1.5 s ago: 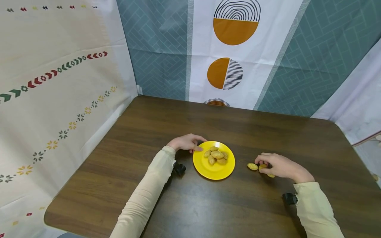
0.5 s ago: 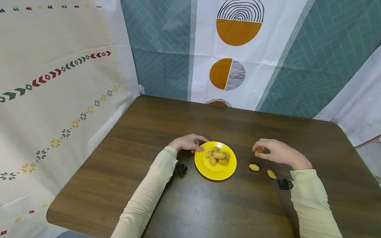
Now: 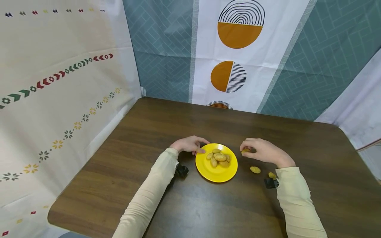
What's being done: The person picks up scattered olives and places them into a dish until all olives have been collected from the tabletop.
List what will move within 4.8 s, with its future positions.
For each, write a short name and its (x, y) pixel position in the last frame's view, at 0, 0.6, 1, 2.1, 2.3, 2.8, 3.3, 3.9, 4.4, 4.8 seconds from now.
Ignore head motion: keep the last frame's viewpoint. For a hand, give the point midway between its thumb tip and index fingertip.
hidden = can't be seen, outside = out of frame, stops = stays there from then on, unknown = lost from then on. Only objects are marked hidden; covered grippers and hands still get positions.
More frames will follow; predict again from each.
brownish yellow olive: (246, 150) (227, 150) (221, 150) stops
right hand: (241, 155) (223, 154) (217, 155) (217, 154) (217, 154) (219, 152) (224, 150) (226, 151) (231, 153) (246, 160)

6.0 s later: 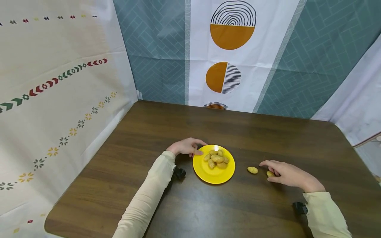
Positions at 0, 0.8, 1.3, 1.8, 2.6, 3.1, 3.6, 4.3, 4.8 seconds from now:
yellow-green olive: (270, 174) (265, 162) (254, 158) (240, 158) (223, 156) (219, 152) (206, 150) stops
right hand: (262, 174) (259, 166) (250, 160) (237, 161) (219, 159) (215, 156) (216, 157) (222, 156) (234, 159)

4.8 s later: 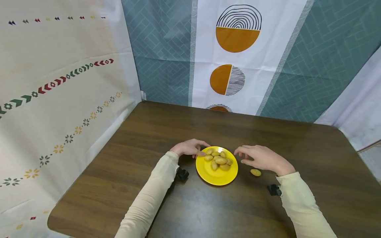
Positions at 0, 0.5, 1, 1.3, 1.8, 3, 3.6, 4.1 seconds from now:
yellow olive: (255, 173) (255, 173) (255, 172) (254, 172) (254, 169) (233, 158) (221, 156) hidden
right hand: (238, 161) (247, 171) (251, 175) (250, 176) (251, 172) (230, 160) (220, 160) unknown

